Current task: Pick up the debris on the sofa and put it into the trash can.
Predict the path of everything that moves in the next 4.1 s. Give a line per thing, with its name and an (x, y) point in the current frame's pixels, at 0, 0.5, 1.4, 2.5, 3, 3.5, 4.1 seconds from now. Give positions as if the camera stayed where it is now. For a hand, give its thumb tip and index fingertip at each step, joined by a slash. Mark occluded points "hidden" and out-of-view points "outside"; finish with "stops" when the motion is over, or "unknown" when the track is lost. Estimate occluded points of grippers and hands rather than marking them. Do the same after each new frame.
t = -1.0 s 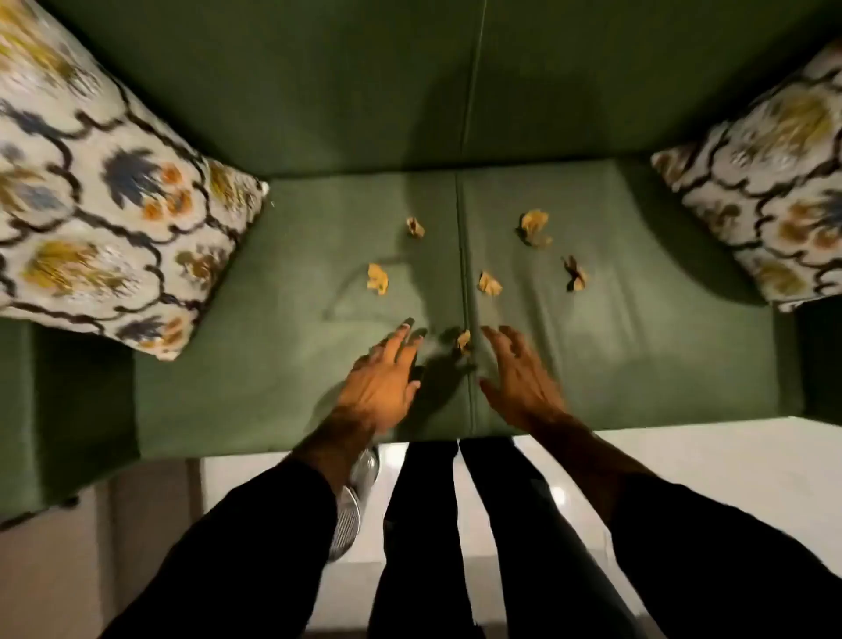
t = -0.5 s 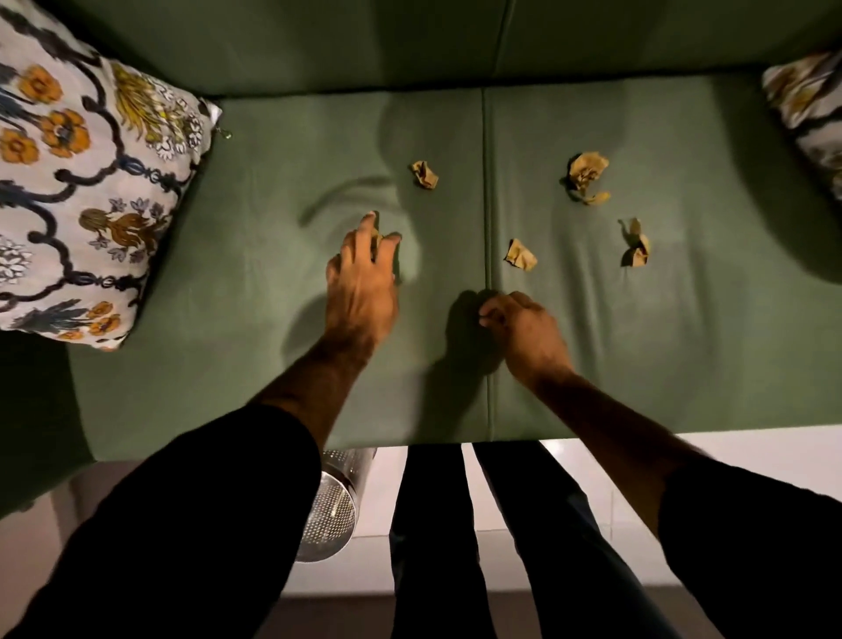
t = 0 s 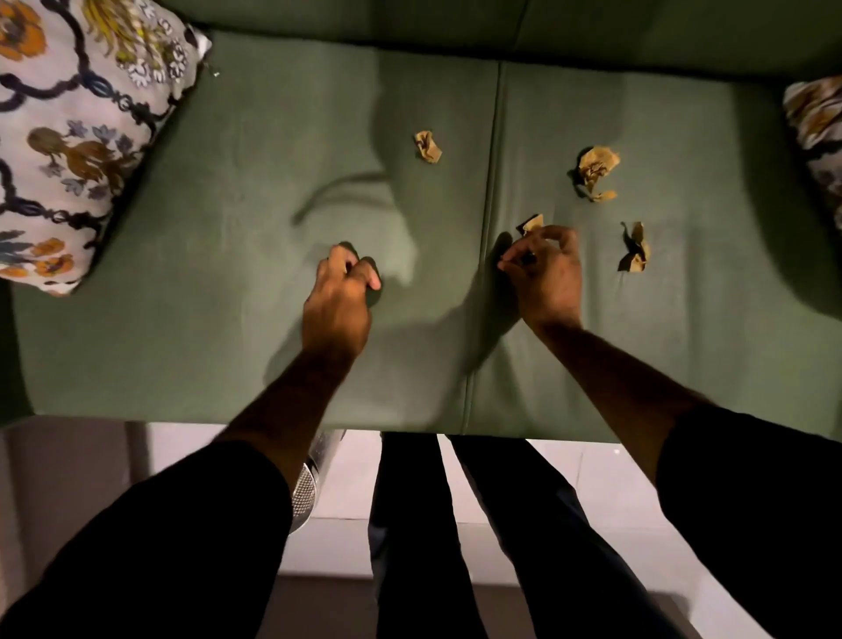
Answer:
crumpled brown paper scrap: (504, 274) (514, 252) hidden hidden hidden hidden hidden
left hand: (352, 295)/(370, 287) (381, 470)/(397, 446) (242, 550)/(237, 523) (450, 182)/(452, 127) (422, 217)/(443, 206) (381, 430)/(392, 424) (234, 522)/(227, 509)
right hand: (505, 263)/(508, 258) (505, 263)/(524, 223) (252, 543)/(263, 505) (615, 252)/(605, 244) (560, 182)/(600, 136) (571, 281)/(585, 286) (252, 504)/(249, 514)

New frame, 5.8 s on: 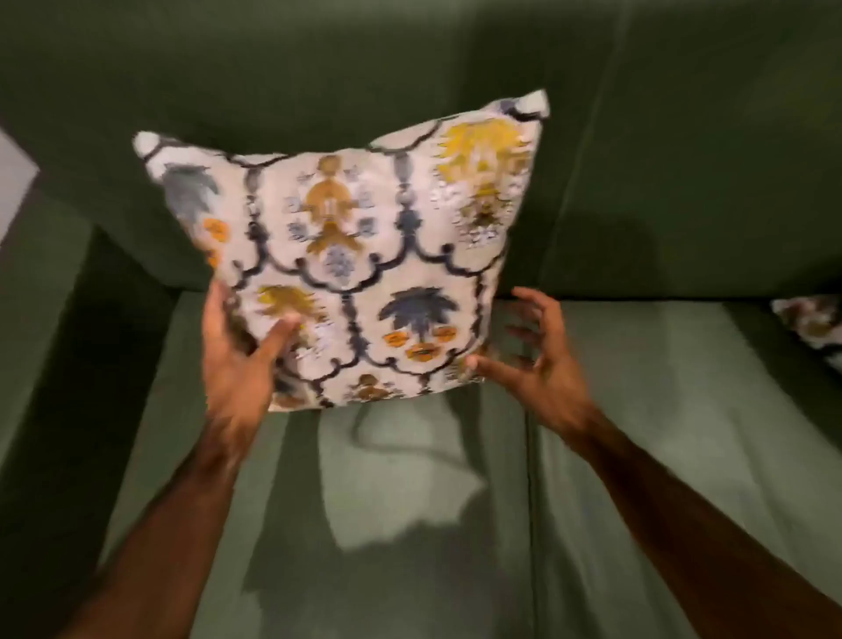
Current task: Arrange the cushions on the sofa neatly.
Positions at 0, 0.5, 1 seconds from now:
floral patterned cushion: (355, 257) (549, 253) (549, 253)
floral patterned cushion: (816, 324) outside outside
left hand: (289, 319)/(238, 283) outside (841, 350)/(738, 280)

